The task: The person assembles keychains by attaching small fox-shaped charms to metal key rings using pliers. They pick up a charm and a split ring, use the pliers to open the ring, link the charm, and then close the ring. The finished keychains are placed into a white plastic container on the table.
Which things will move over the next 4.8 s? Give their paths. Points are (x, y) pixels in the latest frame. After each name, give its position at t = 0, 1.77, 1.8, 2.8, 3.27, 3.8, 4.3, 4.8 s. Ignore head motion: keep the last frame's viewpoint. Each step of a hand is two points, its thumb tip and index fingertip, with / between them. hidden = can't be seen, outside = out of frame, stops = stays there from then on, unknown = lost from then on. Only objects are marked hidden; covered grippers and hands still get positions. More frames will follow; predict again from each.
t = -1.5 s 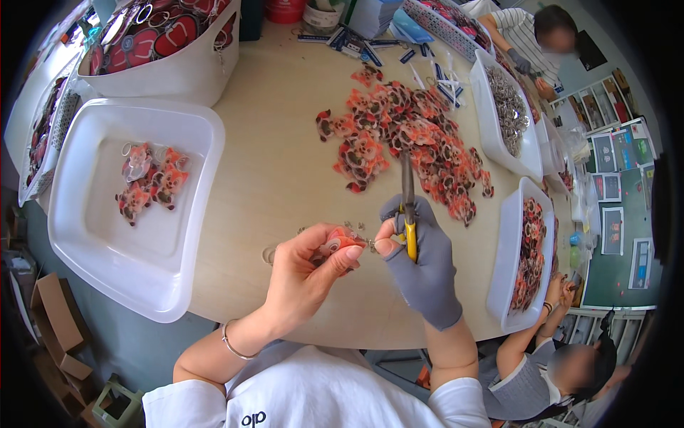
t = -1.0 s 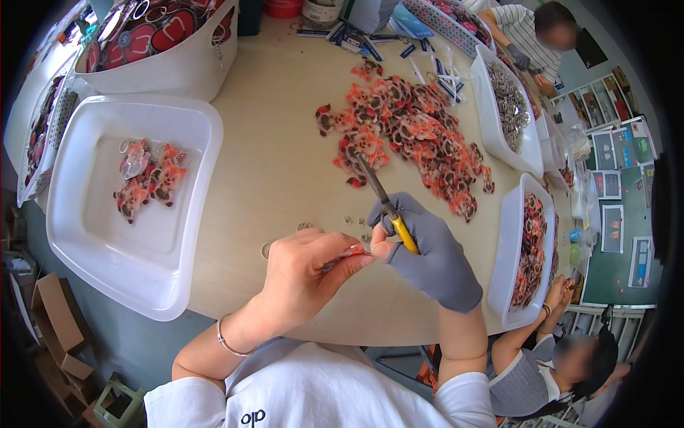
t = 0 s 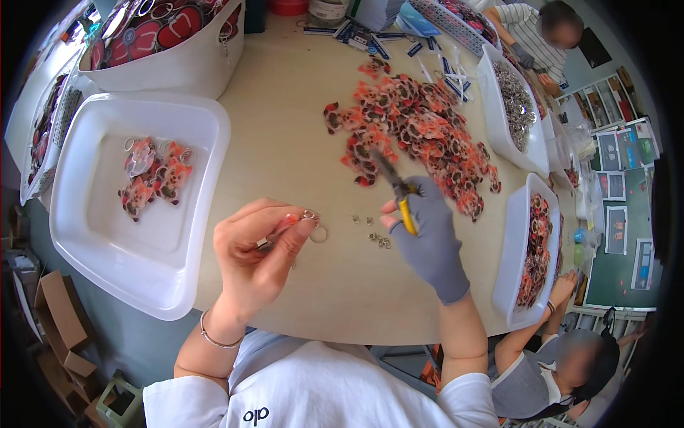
yellow-handled pliers: (400, 190) (419, 203) (421, 202) (418, 202) (417, 206) (427, 259) (411, 284) (414, 304)
fox-shaped charm: (280, 230) (338, 268) (338, 269) (337, 272) (337, 268) (325, 266) (326, 292) (333, 297)
metal key ring with chain: (317, 232) (392, 242) (393, 242) (388, 240) (388, 247) (395, 277) (350, 280) (359, 262)
small metal jump ring: (308, 215) (372, 249) (373, 250) (374, 248) (373, 253) (364, 247) (353, 282) (357, 289)
left hand: (307, 225)/(308, 223) (363, 262)/(363, 256) (362, 262)/(363, 256) (365, 260)/(365, 257) (365, 264)/(364, 258) (358, 261)/(357, 253) (337, 277)/(353, 264) (349, 283)/(358, 269)
right hand: (385, 221)/(388, 215) (417, 247)/(391, 239) (418, 248)/(392, 239) (411, 253)/(388, 246) (413, 262)/(388, 261) (396, 310)/(376, 277) (392, 309)/(419, 290) (397, 315)/(427, 307)

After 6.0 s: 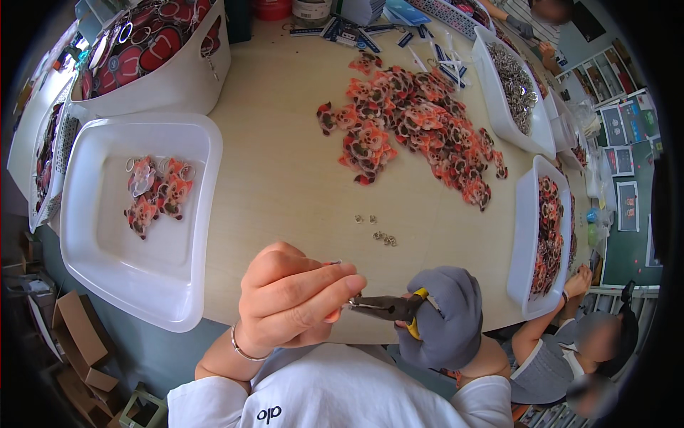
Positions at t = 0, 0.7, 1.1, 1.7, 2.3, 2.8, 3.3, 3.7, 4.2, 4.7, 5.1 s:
yellow-handled pliers: (404, 309) (405, 297) (400, 302) (384, 123) (403, 174) (374, 191) (400, 180) (385, 179) (386, 177) (390, 182) (374, 185)
fox-shaped charm: (332, 314) (325, 309) (323, 316) (146, 218) stops
fox-shaped charm: hidden hidden hidden hidden (327, 187) (306, 200) (315, 203) (314, 202) (318, 204) (321, 209) (334, 229)
metal key ring with chain: (337, 263) (339, 279) (340, 287) (225, 218) (165, 173) stops
small metal jump ring: hidden hidden hidden hidden hidden hidden hidden hidden hidden (372, 213) (358, 219)
left hand: (345, 291)/(361, 281) (335, 286)/(353, 277) (308, 306)/(324, 290) (147, 199)/(135, 167) (337, 186)/(340, 182) (309, 198)/(315, 201) (318, 202)/(327, 204) (319, 202)/(323, 211) (321, 202)/(331, 205) (331, 213)/(335, 208) (348, 237)/(346, 225)
right hand: (398, 324)/(411, 309) (404, 308)/(412, 292) (393, 309)/(408, 297) (369, 146)/(394, 142) (385, 201)/(390, 195) (370, 218)/(374, 213) (391, 202)/(396, 197) (383, 205)/(390, 200) (382, 204)/(389, 197) (377, 212)/(380, 208) (368, 220)/(372, 212)

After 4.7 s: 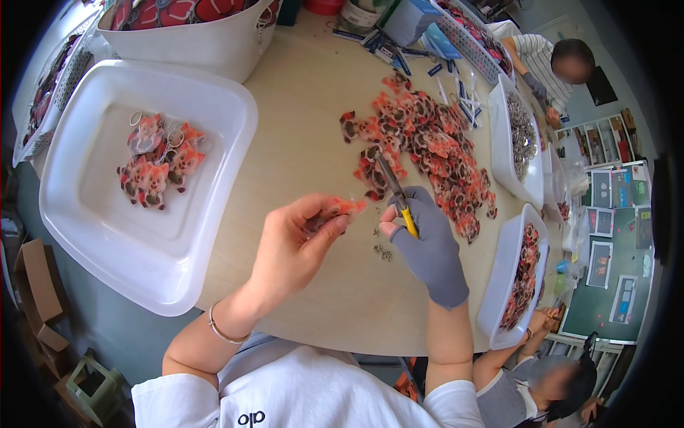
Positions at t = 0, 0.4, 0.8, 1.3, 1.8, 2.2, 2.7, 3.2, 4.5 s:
yellow-handled pliers: (401, 200) (391, 201) (388, 210) (382, 217) (297, 225) (347, 204) (422, 202) (426, 204) (440, 264)
fox-shaped charm: (335, 213) (345, 234) (341, 247) (326, 255) (291, 275) (280, 254) (340, 267) (345, 274) (346, 278)
metal key ring with chain: hidden hidden hidden hidden hidden (332, 232) (414, 236) (412, 240) (372, 268)
small metal jump ring: (378, 226) (369, 229) (370, 245) (363, 236) (305, 272) (312, 234) (370, 256) (378, 261) hidden
left hand: (345, 218)/(348, 215) (356, 244)/(356, 233) (365, 253)/(358, 246) (350, 242)/(354, 234) (302, 271)/(301, 262) (309, 244)/(306, 238) (365, 263)/(364, 261) (369, 267)/(371, 263) (357, 270)/(366, 264)
right hand: (383, 226)/(387, 222) (378, 232)/(384, 225) (377, 245)/(385, 232) (370, 243)/(379, 232) (295, 256)/(306, 240) (338, 229)/(343, 226) (397, 225)/(383, 238) (401, 231)/(383, 242) (403, 295)/(394, 268)

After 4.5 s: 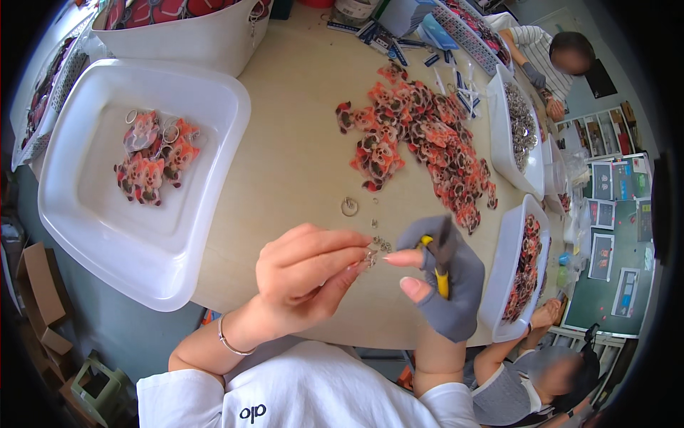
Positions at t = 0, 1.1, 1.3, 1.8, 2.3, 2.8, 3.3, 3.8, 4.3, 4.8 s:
yellow-handled pliers: (440, 255) (412, 308) (412, 313) (401, 310) (419, 307) (418, 312) (419, 310) (418, 319) (420, 315) (422, 314)
fox-shaped charm: (344, 270) (349, 305) (349, 307) (352, 307) (360, 312) (363, 314) (364, 317) (330, 296) (335, 286) (338, 278)
small metal jump ring: hidden (373, 297) (375, 297) (378, 297) (380, 309) (376, 316) (384, 313) hidden hidden hidden
left hand: (355, 261)/(364, 255) (338, 284)/(362, 287) (335, 287)/(361, 289) (359, 287)/(369, 287) (374, 299)/(380, 298) (378, 307)/(383, 304) (364, 298)/(378, 298) (363, 292)/(365, 303) (349, 275)/(364, 292) (351, 276)/(366, 281)
right hand: (403, 287)/(392, 259) (402, 323)/(422, 314) (405, 328)/(428, 324) (382, 319)/(398, 311) (412, 309)/(427, 298) (416, 311)/(433, 306) (413, 316)/(428, 306) (405, 333)/(426, 327) (407, 334)/(431, 329) (411, 330)/(437, 327)

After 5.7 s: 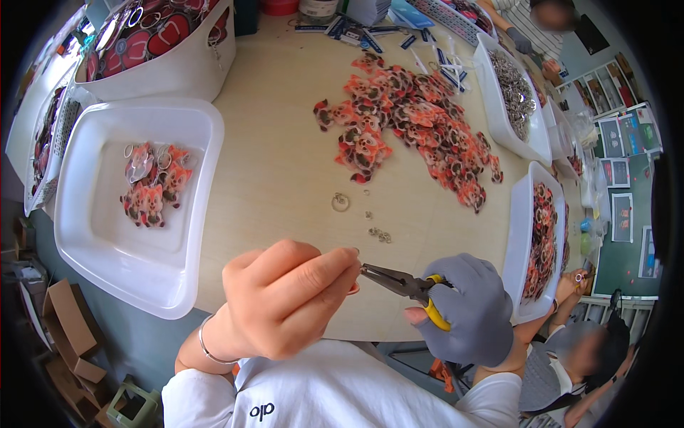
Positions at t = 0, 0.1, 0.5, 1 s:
yellow-handled pliers: (417, 289) (418, 290) (413, 289) (401, 264)
fox-shaped charm: (348, 287) (350, 287) (349, 281) (260, 278)
left hand: (330, 273)/(346, 270) (327, 275)/(346, 270) (326, 272)/(341, 264) (265, 277)/(266, 263)
right hand: (409, 316)/(435, 306) (411, 316)/(435, 307) (416, 314)/(430, 305) (404, 284)/(418, 273)

